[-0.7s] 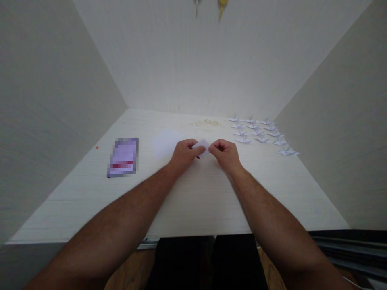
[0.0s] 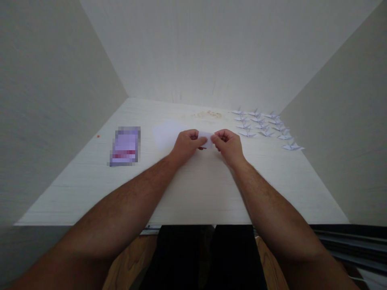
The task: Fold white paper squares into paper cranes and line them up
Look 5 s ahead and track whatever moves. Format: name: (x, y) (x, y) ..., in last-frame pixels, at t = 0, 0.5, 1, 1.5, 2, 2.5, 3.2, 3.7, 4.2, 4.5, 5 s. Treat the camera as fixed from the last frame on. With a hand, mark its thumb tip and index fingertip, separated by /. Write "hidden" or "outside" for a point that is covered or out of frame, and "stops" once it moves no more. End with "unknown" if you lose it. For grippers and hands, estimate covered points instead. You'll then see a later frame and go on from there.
partly folded white paper square: (206, 139) (207, 142) (207, 139) (208, 132) (205, 136) (206, 136) (206, 138) (207, 141) stops
left hand: (209, 140)/(204, 143) (204, 134)/(200, 139) (210, 140)/(205, 141) (208, 137)/(202, 142) (204, 132)/(200, 136) (204, 133)/(200, 136) (208, 138)/(204, 140) (205, 136)/(203, 140) (204, 137)/(202, 141) stops
right hand: (211, 137)/(214, 140) (212, 138)/(215, 142) (210, 137)/(214, 141) (208, 140)/(213, 146) (206, 145)/(211, 150) (210, 138)/(214, 137) (210, 138)/(210, 137) (210, 139)/(208, 135) (211, 137)/(213, 138) (211, 137)/(212, 137) (211, 139)/(210, 137)

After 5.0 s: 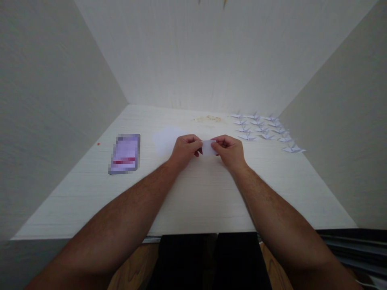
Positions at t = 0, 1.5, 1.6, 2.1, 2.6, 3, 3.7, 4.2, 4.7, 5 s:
right hand: (211, 143)/(210, 142) (212, 149)/(209, 148) (211, 149)/(209, 148) (210, 148)/(210, 146) (209, 148)/(209, 147) (210, 148)/(209, 146) (209, 146)/(214, 148) (209, 146)/(215, 149) (211, 145)/(215, 139) (212, 146)/(212, 144)

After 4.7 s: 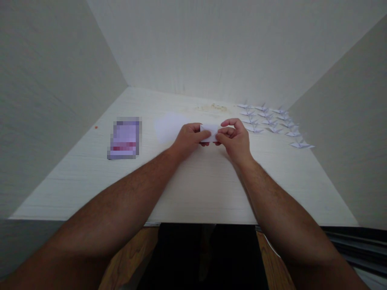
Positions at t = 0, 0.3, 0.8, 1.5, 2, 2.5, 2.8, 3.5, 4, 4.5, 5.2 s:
left hand: (212, 134)/(211, 135) (212, 135)/(211, 136) (213, 137)/(212, 137) (212, 137)/(211, 139) (213, 136)/(209, 138) (215, 135)/(209, 135) (212, 132)/(208, 134) (213, 135)/(209, 135) (205, 121)/(209, 129) (212, 132)/(210, 135) (209, 130)/(208, 136)
right hand: (215, 135)/(220, 129) (216, 135)/(217, 133) (215, 134)/(220, 129) (215, 136)/(218, 139) (214, 136)/(217, 140) stops

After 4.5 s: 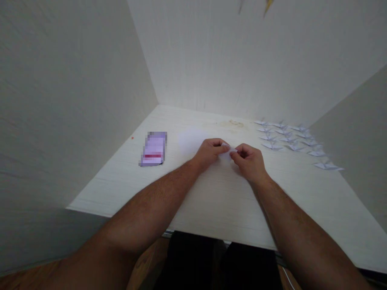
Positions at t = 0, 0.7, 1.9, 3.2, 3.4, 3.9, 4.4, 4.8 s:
left hand: (230, 147)/(228, 149) (227, 145)/(226, 151) (232, 150)/(226, 152) (229, 148)/(220, 150) (231, 150)/(221, 151) (230, 154)/(225, 152) stops
right hand: (230, 153)/(233, 157) (230, 153)/(234, 157) (232, 148)/(235, 152) (231, 151)/(230, 147) (233, 152)/(231, 150) (233, 149)/(234, 151) stops

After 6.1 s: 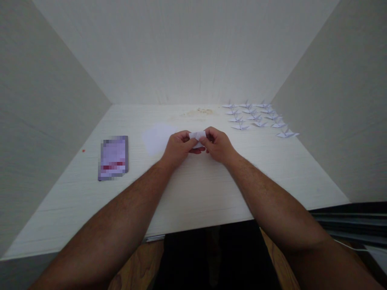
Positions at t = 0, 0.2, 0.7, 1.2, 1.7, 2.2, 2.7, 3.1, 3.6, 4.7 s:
left hand: (204, 138)/(197, 141) (204, 140)/(198, 142) (204, 139)/(196, 142) (199, 137)/(196, 140) (203, 140)/(197, 145) (203, 144)/(199, 146) (204, 144)/(198, 146) (204, 143)/(197, 146) (199, 139)/(194, 144) (194, 134)/(193, 137)

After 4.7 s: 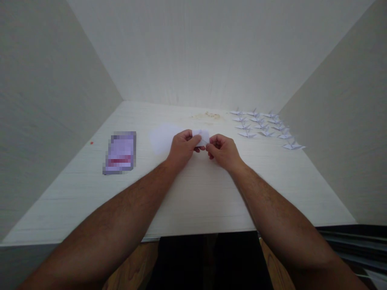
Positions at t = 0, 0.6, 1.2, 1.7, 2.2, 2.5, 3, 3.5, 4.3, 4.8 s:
partly folded white paper square: (201, 138) (202, 138) (202, 139) (205, 141) (208, 145) (208, 145) (208, 146) (206, 139) (201, 140) (200, 144)
left hand: (202, 137)/(200, 140) (204, 137)/(200, 140) (205, 137)/(200, 140) (208, 140)/(203, 144) (212, 143)/(205, 147) (213, 145)/(206, 149) (213, 146)/(207, 150) (209, 143)/(205, 145) (207, 144)/(201, 145) (201, 133)/(198, 141)

